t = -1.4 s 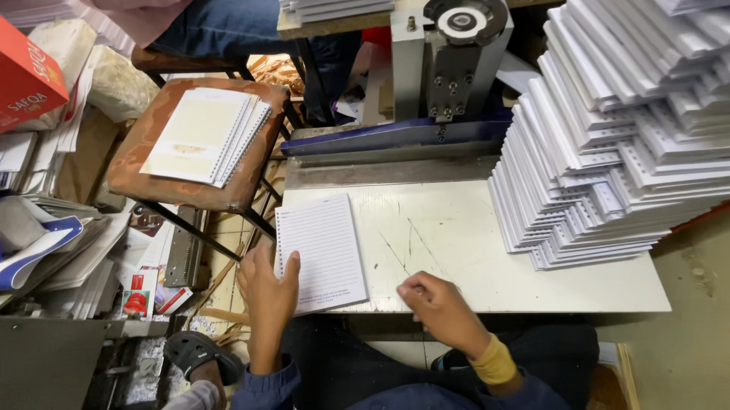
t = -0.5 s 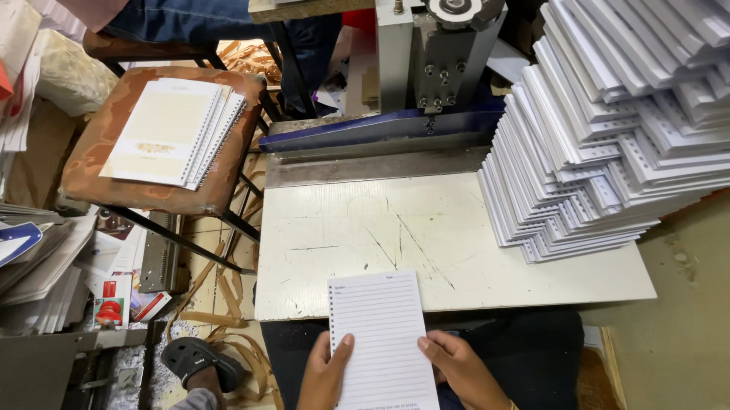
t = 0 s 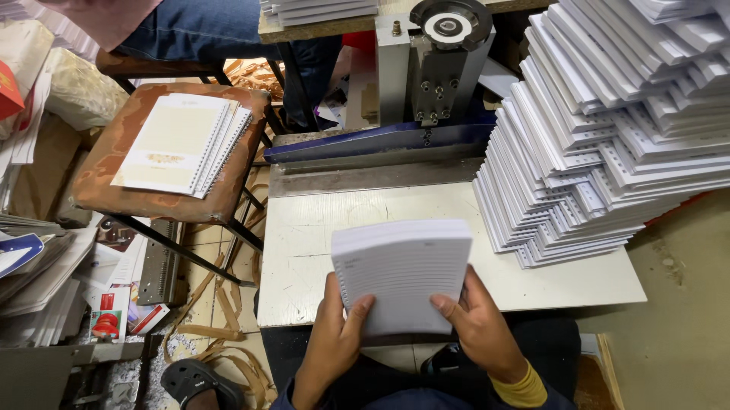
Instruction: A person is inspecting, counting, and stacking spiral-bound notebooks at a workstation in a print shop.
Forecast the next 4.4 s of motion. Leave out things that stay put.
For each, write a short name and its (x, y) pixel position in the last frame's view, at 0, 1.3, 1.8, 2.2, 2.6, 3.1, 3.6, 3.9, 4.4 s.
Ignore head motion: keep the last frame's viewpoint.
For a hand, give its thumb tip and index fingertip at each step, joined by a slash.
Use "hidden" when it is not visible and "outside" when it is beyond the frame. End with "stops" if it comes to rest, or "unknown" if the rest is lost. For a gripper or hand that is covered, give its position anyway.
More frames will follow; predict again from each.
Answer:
thick stack of punched lined pages: (401, 277) (359, 296) (394, 309) (379, 256) (370, 252) (365, 242) (364, 250) stops
left hand: (369, 301)/(361, 286) (333, 294)/(334, 267) (369, 305)/(370, 304) (353, 255)/(355, 257) (328, 247)/(319, 245) (393, 263)/(395, 262) (396, 263)/(372, 242) (398, 272)/(371, 240) (383, 256)/(375, 248)
right hand: (437, 301)/(438, 265) (412, 371)/(417, 329) (432, 350)/(417, 334) (416, 290)/(408, 291) (405, 286)/(415, 270) (413, 309)/(434, 322) (394, 317)/(411, 326) (393, 316)/(412, 325) (396, 313)/(417, 332)

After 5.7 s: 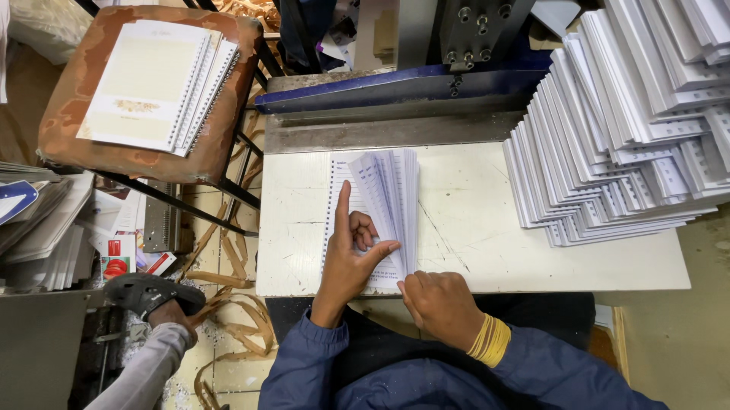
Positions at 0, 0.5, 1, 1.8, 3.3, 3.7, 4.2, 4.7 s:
left hand: (399, 251)/(346, 190) (397, 251)/(351, 193) (393, 249)/(357, 196) (408, 258)/(371, 202) (403, 258)/(373, 211) stops

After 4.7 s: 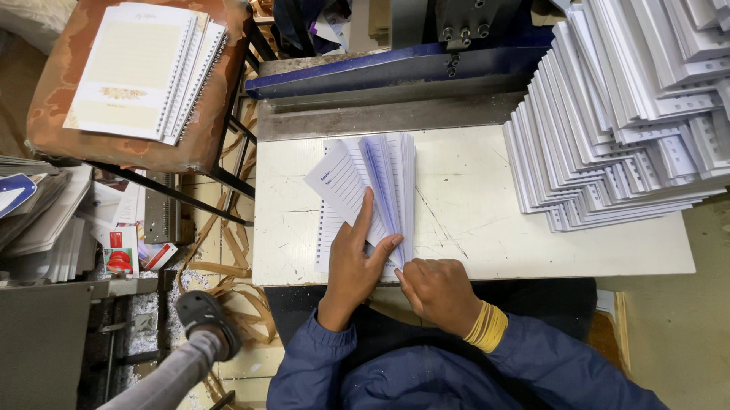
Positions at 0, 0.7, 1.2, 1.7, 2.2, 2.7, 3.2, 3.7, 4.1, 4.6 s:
left hand: (402, 244)/(367, 198) (407, 252)/(368, 205) (407, 248)/(369, 202) (405, 244)/(371, 200) (381, 244)/(364, 203) (404, 245)/(372, 205) (400, 246)/(371, 207) (390, 243)/(376, 207) (404, 246)/(371, 206) (412, 248)/(367, 201)

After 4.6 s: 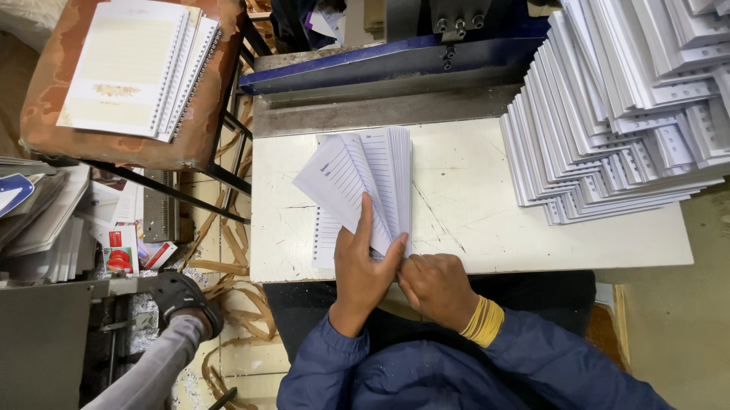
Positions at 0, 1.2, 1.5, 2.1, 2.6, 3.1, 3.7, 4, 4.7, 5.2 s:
thick stack of punched lined pages: (367, 199) (368, 200) (367, 201) (369, 200) (371, 200) (371, 199) (372, 200) (374, 200) (384, 208) (377, 208)
left hand: (408, 242)/(363, 197) (391, 240)/(351, 196) (375, 228)/(354, 182) (413, 240)/(360, 194) (410, 238)/(359, 191) (413, 237)/(359, 189) (412, 239)/(359, 189) (411, 239)/(358, 189) (359, 234)/(336, 198) (346, 233)/(354, 205)

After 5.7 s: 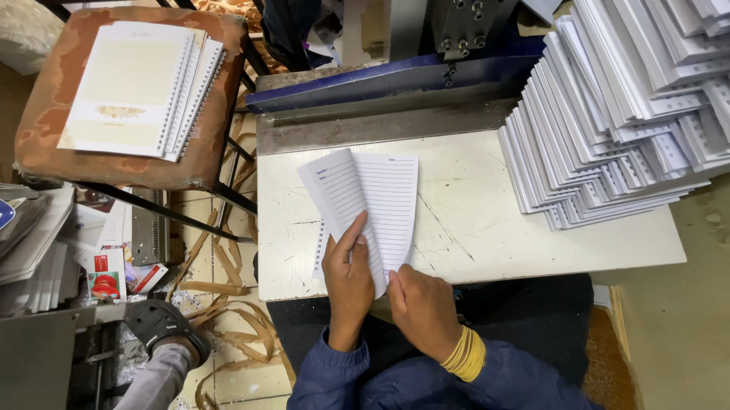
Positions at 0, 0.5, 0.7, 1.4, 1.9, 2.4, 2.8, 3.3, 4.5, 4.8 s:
thick stack of punched lined pages: (386, 216) (394, 228) (409, 227) (437, 218) (436, 218) (432, 214) (434, 211) (435, 214) (442, 220) (433, 253)
thin stack of punched lined pages: (342, 207) (347, 207) (350, 207) (351, 204) (352, 203) (358, 204) (355, 202) (354, 202) (353, 203) (362, 211)
left hand: (358, 246)/(363, 220) (395, 246)/(359, 212) (404, 250)/(360, 212) (407, 247)/(364, 211) (403, 245)/(363, 210) (408, 246)/(375, 210) (407, 246)/(373, 214) (404, 246)/(370, 213) (411, 248)/(373, 213) (381, 252)/(340, 210)
right hand: (394, 282)/(407, 302) (402, 292)/(411, 303) (395, 293)/(409, 301) (398, 291)/(411, 300) (399, 290)/(412, 302) (395, 294)/(412, 301) (398, 292)/(414, 302) (398, 291)/(413, 301) (398, 289)/(414, 302) (406, 303)/(432, 305)

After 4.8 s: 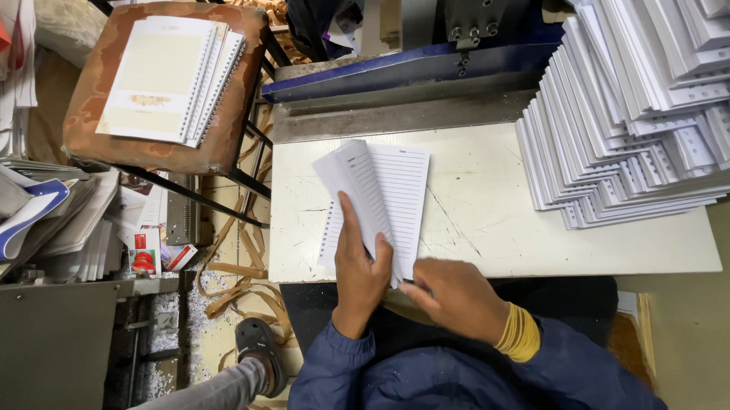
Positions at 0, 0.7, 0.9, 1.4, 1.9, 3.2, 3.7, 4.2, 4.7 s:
thick stack of punched lined pages: (395, 207) (395, 207) (395, 207) (395, 207) (395, 207) (395, 207) (345, 202) (329, 239) (313, 278)
thin stack of punched lined pages: (360, 203) (442, 207) (521, 222) (519, 219) (520, 217) (464, 198) stops
left hand: (379, 244)/(339, 201) (371, 228)/(385, 196) (460, 254)/(464, 221) (466, 255)/(473, 235) (463, 256)/(470, 252) (428, 233)/(412, 204) (307, 233)/(291, 213) (306, 300)/(295, 279) (273, 324)/(277, 307)
right hand: (405, 295)/(431, 299) (485, 239)/(476, 208) (533, 246)/(543, 212) (533, 248)/(537, 220) (536, 257)/(540, 226) (520, 239)/(526, 222) (376, 282)/(396, 239) (375, 304)/(387, 258) (370, 316)/(365, 304)

